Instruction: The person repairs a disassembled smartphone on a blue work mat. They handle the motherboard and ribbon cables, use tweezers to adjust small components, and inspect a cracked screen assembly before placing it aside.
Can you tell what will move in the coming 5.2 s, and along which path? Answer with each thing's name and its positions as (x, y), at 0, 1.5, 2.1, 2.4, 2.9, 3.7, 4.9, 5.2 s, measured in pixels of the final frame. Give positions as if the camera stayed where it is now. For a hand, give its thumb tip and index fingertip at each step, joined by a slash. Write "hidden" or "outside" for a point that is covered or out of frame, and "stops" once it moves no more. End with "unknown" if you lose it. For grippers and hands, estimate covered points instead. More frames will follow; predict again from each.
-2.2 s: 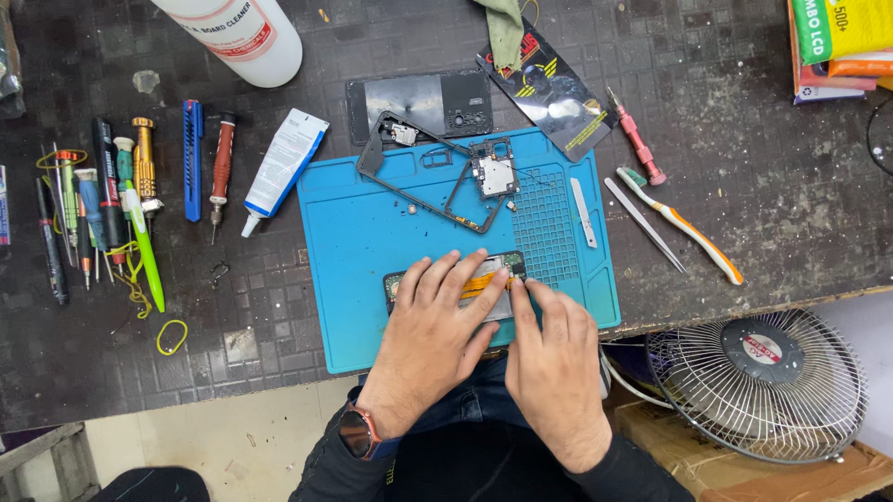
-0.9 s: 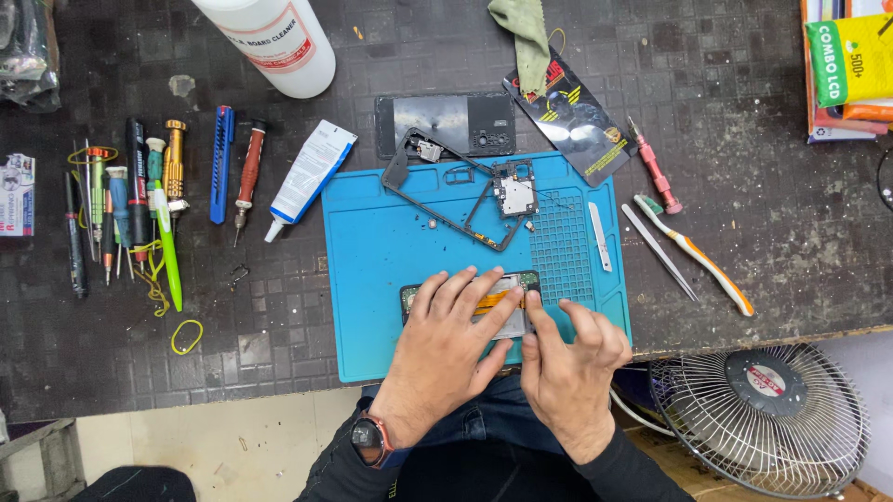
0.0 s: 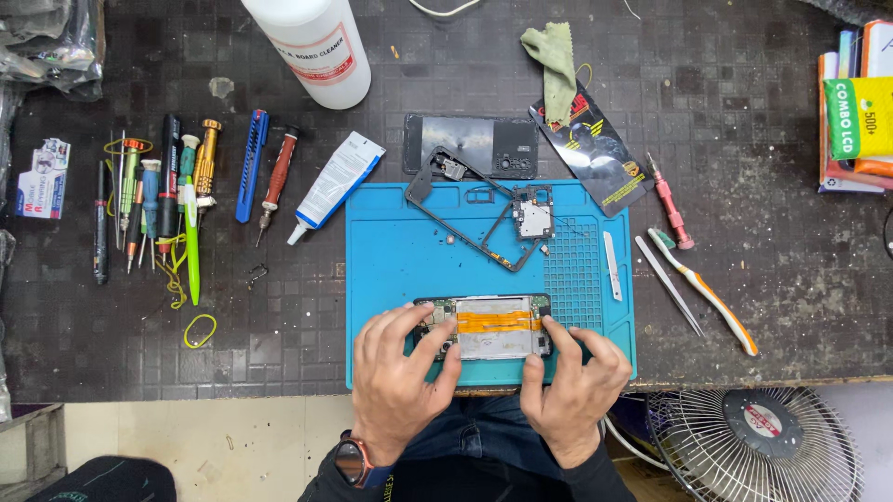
left hand: (453, 346)/(446, 320) (452, 344)/(443, 333) (459, 358)/(446, 341) (449, 290)/(446, 279) (476, 208)/(473, 202) (472, 248)/(471, 204) (477, 241)/(480, 234) (472, 246)/(474, 240)
right hand: (534, 351)/(550, 321) (549, 342)/(570, 310) (531, 191)/(541, 161) (525, 209)/(534, 184) (520, 199)/(531, 186) (493, 236)/(498, 226) (491, 242)/(490, 223) (484, 247)/(486, 229)

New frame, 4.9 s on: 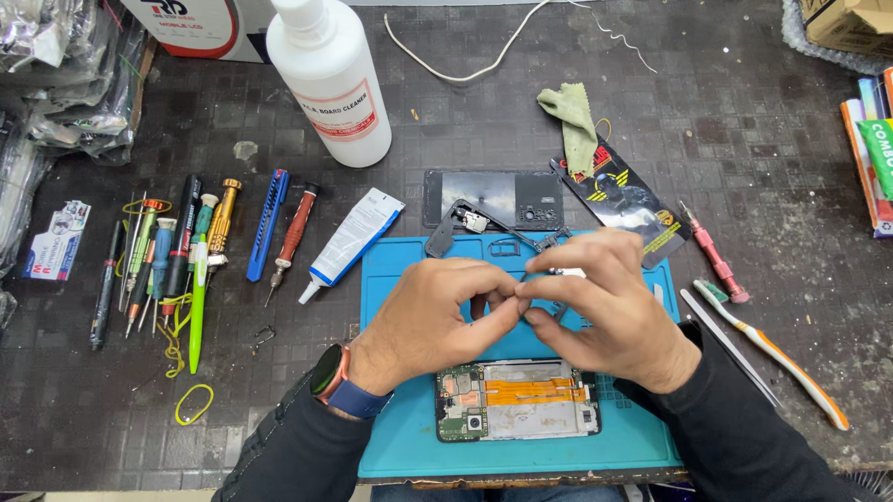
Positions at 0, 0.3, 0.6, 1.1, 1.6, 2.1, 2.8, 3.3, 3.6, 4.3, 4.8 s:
thin antenna cable: hidden hidden (507, 309) (500, 336) (495, 357) (479, 360) stops
left hand: (517, 308)/(518, 299) (511, 313)/(511, 308) (500, 322)/(494, 323) (459, 326)/(431, 357) (450, 351)/(412, 378) (443, 364)/(410, 376) (442, 372)/(409, 381) (443, 369)/(408, 380) (450, 369)/(411, 379) (454, 372)/(412, 380) (457, 374)/(415, 380)
right hand: (531, 309)/(532, 285) (523, 316)/(526, 294) (526, 323)/(528, 309) (515, 345)/(520, 329) (513, 364)/(516, 351) (503, 365)/(503, 353) stops

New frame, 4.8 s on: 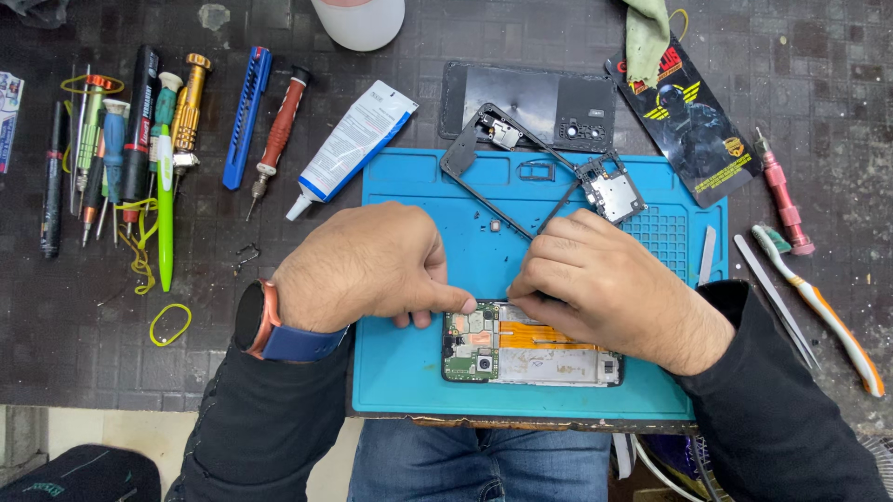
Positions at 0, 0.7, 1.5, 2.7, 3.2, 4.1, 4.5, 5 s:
right hand: (519, 311)/(527, 299) (511, 315)/(518, 300) (515, 318)/(515, 303) (521, 325)/(506, 311) (522, 330)/(498, 317) (525, 329)/(499, 313) stops

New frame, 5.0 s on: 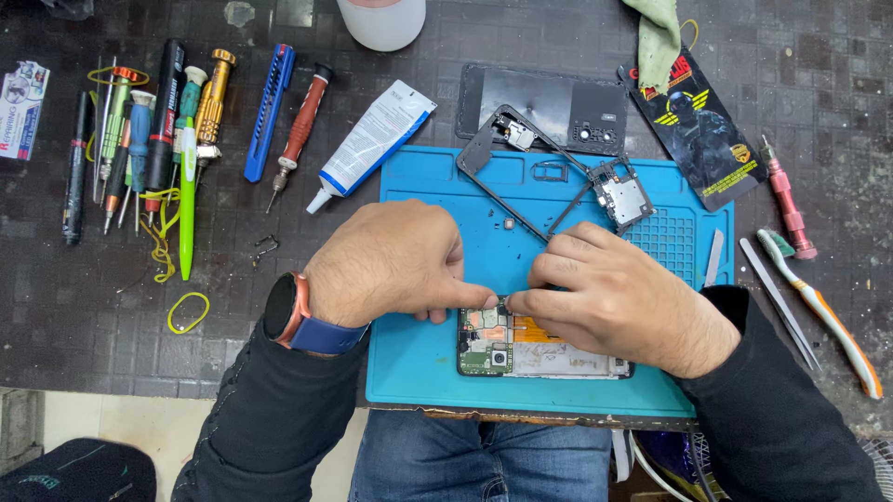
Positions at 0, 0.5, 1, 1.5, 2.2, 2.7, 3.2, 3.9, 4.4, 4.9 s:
opened smartphone with orange ribbon cables: (544, 337) (543, 338) (545, 339) (551, 369) (554, 352) (556, 352) (562, 360) (550, 356) (546, 354) (543, 353)
left hand: (482, 306)/(430, 307) (484, 309)/(431, 307) (482, 306)/(429, 307) (486, 326)/(434, 333) (487, 315)/(427, 322) (495, 316)/(432, 321) (495, 320)/(435, 325) (493, 316)/(451, 300) stops
right hand: (533, 320)/(514, 306) (535, 324)/(515, 310) (531, 321)/(516, 310) (533, 347)/(517, 337) (537, 334)/(520, 322) (546, 333)/(532, 322) (567, 332)/(552, 314) (568, 326)/(572, 313) (562, 330)/(576, 317) (568, 353)/(568, 342)

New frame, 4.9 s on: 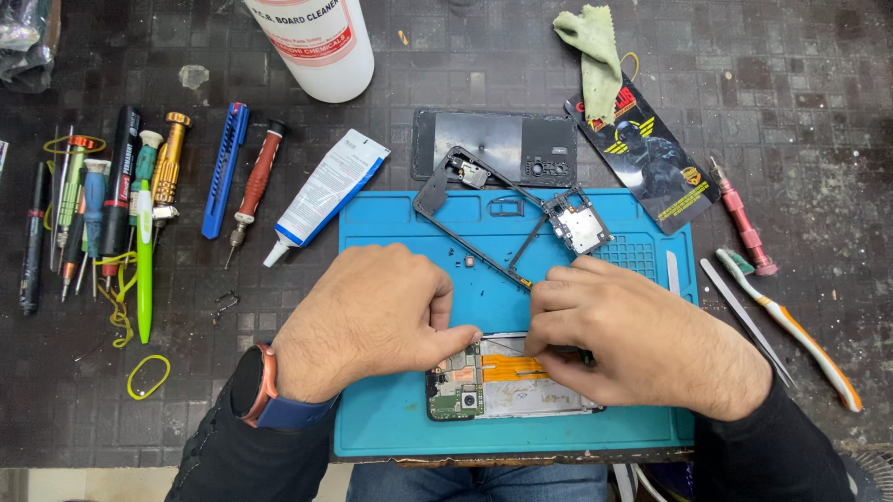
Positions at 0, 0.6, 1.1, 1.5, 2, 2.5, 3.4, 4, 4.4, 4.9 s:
metal tweezers: (748, 322) (748, 322) (748, 322) (748, 322) (810, 398) (687, 391) (668, 402) (666, 401) (674, 405) (662, 404)
thin antenna cable: (508, 342) (525, 334) (529, 329) (527, 333) (530, 337) stops
right hand: (540, 373)/(539, 361) (567, 302)/(562, 289) outside (765, 312)/(783, 318) (798, 423)/(794, 404) (628, 366)/(651, 356) (614, 373)/(632, 369) (611, 375)/(625, 372) (614, 372)/(632, 372) (607, 374)/(625, 372)

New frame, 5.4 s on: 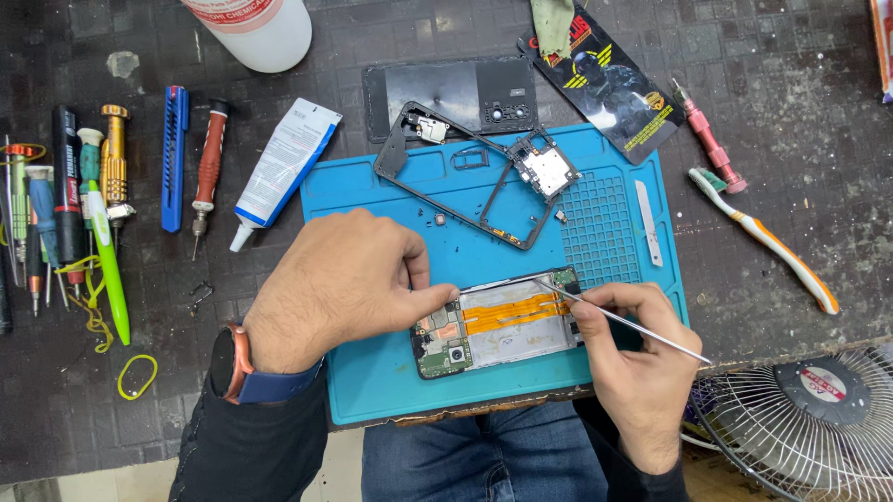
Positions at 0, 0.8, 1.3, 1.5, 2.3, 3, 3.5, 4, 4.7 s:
metal tweezers: (625, 322) (634, 324) (632, 321) (631, 319) (636, 315) (619, 337) (607, 348) (600, 350) (601, 355)
right hand: (576, 304)/(591, 298) (583, 302)/(603, 299) (580, 301)/(595, 301) (579, 302)/(597, 298) (586, 296)/(604, 297) (574, 313)/(587, 305) (568, 326)/(578, 317) (572, 328)/(590, 313) (568, 338)/(581, 330)

